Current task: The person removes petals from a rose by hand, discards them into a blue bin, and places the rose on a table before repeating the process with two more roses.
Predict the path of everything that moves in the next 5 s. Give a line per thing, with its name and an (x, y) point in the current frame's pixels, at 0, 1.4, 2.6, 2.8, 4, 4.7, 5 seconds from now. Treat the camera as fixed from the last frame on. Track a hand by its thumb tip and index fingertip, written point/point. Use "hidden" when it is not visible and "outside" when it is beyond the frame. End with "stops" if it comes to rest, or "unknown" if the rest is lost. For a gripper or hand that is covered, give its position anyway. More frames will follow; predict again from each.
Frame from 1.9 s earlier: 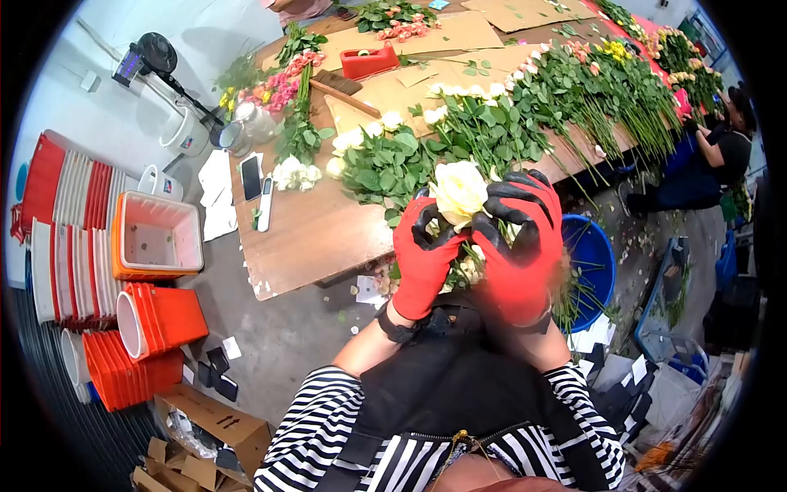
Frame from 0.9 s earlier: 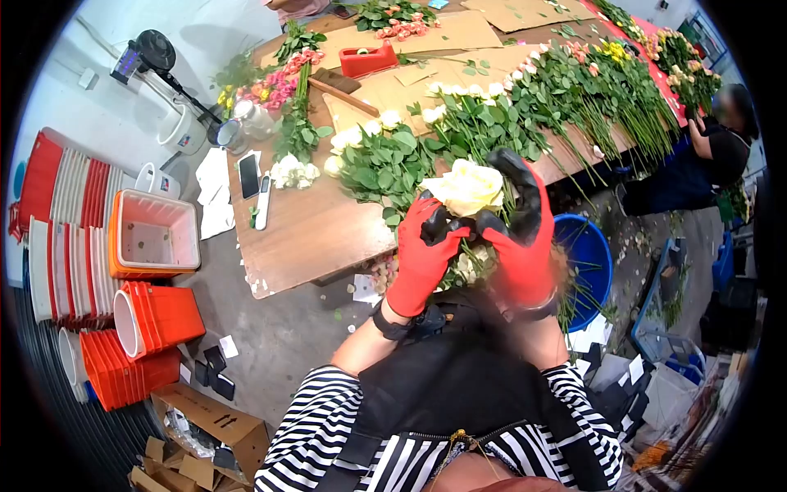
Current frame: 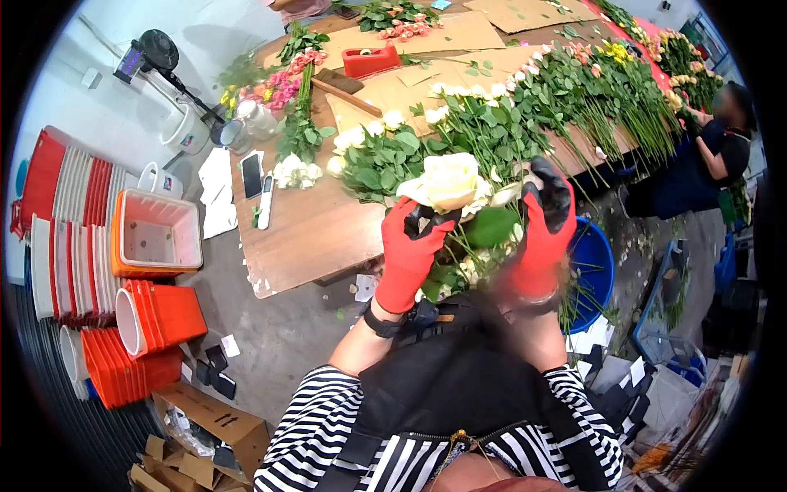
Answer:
cream rose with leafy stem: (449, 187) (465, 194) (475, 192) (461, 188) (327, 167) hidden hidden
left hand: (447, 228)/(423, 198) (451, 225)/(430, 206) (457, 235)/(441, 205) (448, 231)/(437, 206) (332, 163)/(318, 140) (415, 189)/(418, 181) (413, 201)/(411, 189)
right hand: (526, 195)/(539, 169) (476, 221)/(501, 194) (510, 197)/(511, 177) (534, 193)/(533, 175) (471, 281)/(476, 238) (549, 192)/(569, 173) (666, 76)/(679, 75)

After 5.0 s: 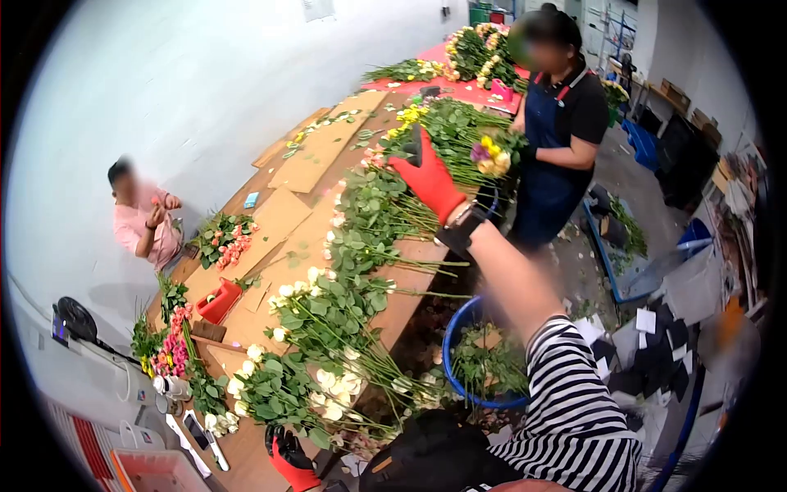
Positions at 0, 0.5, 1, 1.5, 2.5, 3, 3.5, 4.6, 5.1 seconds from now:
cream rose with leafy stem: hidden hidden hidden (256, 391) (268, 402) (287, 405) (265, 400) (277, 421) (284, 409)
left hand: (276, 438)/(274, 427) (324, 436)/(326, 437) (324, 440)/(324, 437) (305, 432)/(292, 427) (267, 422)/(257, 411) (288, 432)/(288, 425) (242, 437)/(232, 421) (313, 437)/(280, 426) (295, 440)/(289, 426)
right hand: (390, 162)/(415, 132) (366, 420)/(360, 401) (349, 420)/(349, 421) (340, 418)/(339, 408) (395, 443)/(381, 417) (360, 414)/(358, 394) (443, 392)/(443, 372) (291, 447)/(276, 426) (334, 400)/(333, 376)

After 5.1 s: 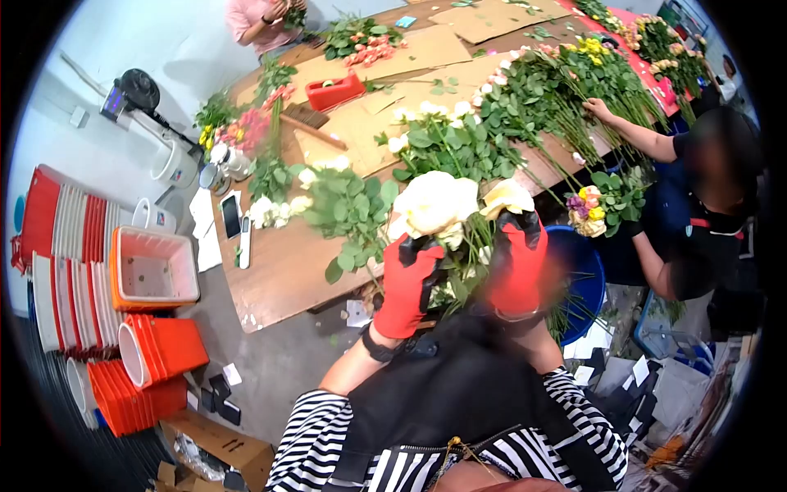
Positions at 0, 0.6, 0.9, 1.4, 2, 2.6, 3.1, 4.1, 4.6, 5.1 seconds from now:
cream rose with leafy stem: (435, 208) (442, 224) (434, 230) (439, 227) (410, 219) (432, 237) (417, 225) (415, 223) (406, 217) (388, 229)
left hand: (428, 251)/(423, 232) (443, 259)/(411, 226) (437, 264)/(409, 242) (437, 261)/(410, 232) (411, 255)/(406, 226) (435, 268)/(403, 238) (412, 258)/(403, 229) (415, 268)/(408, 246) (413, 265)/(410, 249) (391, 254)/(404, 264)
right hand: (499, 225)/(511, 200) (461, 256)/(477, 221) (473, 240)/(473, 220) (452, 251)/(474, 213) (490, 236)/(493, 214) (451, 266)/(467, 235) (478, 317)/(469, 278) (503, 246)/(501, 215) (457, 265)/(455, 221) (461, 248)/(454, 216)

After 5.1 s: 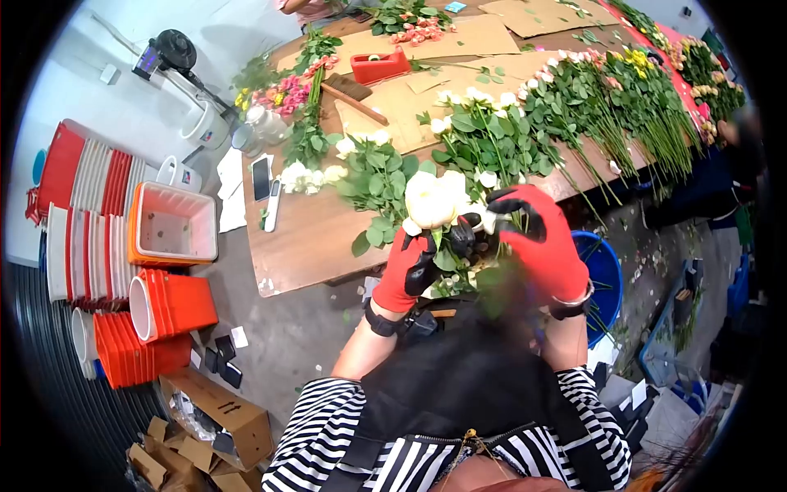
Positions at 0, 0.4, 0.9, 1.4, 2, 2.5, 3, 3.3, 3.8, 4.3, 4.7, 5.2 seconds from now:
cream rose with leafy stem: (433, 203) (447, 197) (413, 199) (362, 166) hidden hidden hidden hidden hidden hidden hidden hidden
cream rose with leafy stem: hidden hidden hidden hidden hidden (383, 185) (386, 172) (408, 189) (452, 211) (454, 221) (451, 214) (464, 218)
left hand: (434, 229)/(445, 241) (450, 234)/(452, 206) (394, 207)/(425, 190) (323, 178)/(334, 162) (390, 243)/(394, 238) (380, 232)/(385, 226) (363, 178)/(373, 164) (396, 203)/(396, 184) (453, 236)/(444, 211) (449, 241)/(454, 217) (451, 241)/(451, 215) (464, 250)/(440, 211)
right hand: (504, 233)/(501, 200) (475, 216)/(489, 179) (495, 217)/(500, 194) (500, 269)/(493, 252) (438, 253)/(446, 237) (458, 213)/(458, 207) (505, 275)/(501, 261) (508, 277)/(508, 262) (464, 235)/(482, 195) (478, 230)/(477, 194) (550, 208)/(528, 194) (495, 228)/(497, 199)

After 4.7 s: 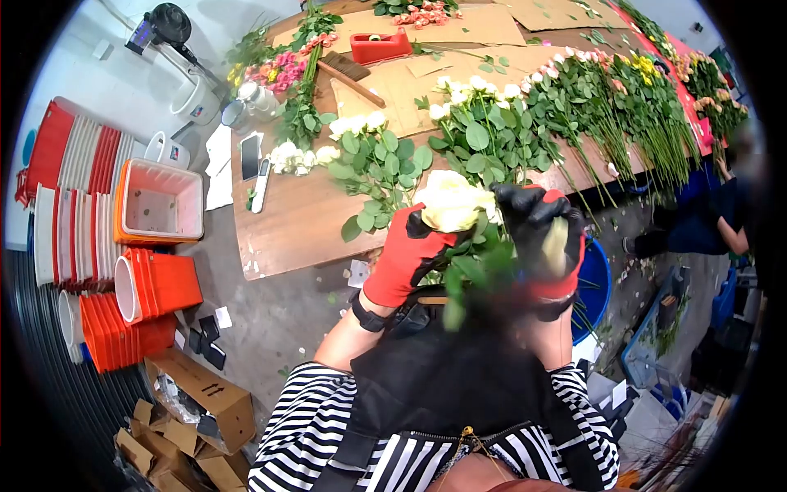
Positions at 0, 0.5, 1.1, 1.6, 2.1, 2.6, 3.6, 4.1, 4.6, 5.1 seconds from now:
cream rose with leafy stem: (451, 208) (465, 213) (459, 197) (471, 187) (452, 187) (466, 202) (478, 119) (497, 125) stops
cream rose with leafy stem: hidden hidden hidden hidden hidden hidden hidden hidden (340, 181) (444, 206)
left hand: (452, 239)/(453, 211) (464, 248)/(441, 205) (454, 227)/(419, 196) (469, 225)/(437, 199) (446, 218)/(422, 197) (453, 235)/(433, 213) (377, 208)/(373, 196) (355, 218)/(353, 208) (331, 180)/(333, 166) (437, 238)/(437, 216)
right hand: (560, 213)/(538, 197) (503, 231)/(508, 201) (459, 243)/(488, 202) (489, 214)/(499, 191) (502, 226)/(510, 197) (479, 228)/(489, 205) (516, 215)/(524, 201) (439, 248)/(441, 235) (484, 277)/(482, 260) (480, 233)/(494, 200)

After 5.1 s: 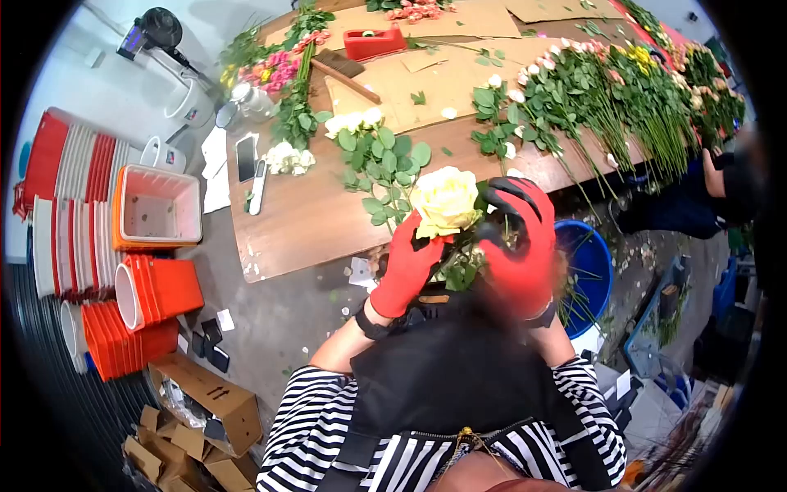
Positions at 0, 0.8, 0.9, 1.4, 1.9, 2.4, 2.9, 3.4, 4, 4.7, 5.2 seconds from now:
cream rose with leafy stem: (445, 204) (462, 209) (467, 207) (461, 198) (455, 194) (470, 199) (443, 189) (450, 193) (452, 194) (458, 189) (436, 187)
left hand: (439, 237)/(438, 214) (450, 246)/(437, 215) (458, 248)/(444, 215) (462, 236)/(437, 209) (458, 236)/(436, 211) (461, 237)/(440, 209) (444, 230)/(432, 204) (452, 237)/(433, 209) (455, 229)/(430, 204) (453, 229)/(420, 201) (444, 226)/(429, 197)
right hand: (484, 231)/(497, 198) (485, 238)/(508, 199) (488, 231)/(507, 203) (497, 229)/(517, 188) (514, 218)/(523, 189) (504, 215)/(508, 195) (534, 208)/(543, 181) (488, 228)/(490, 200) (466, 233)/(484, 197) (477, 215)/(492, 173) (503, 213)/(508, 188)

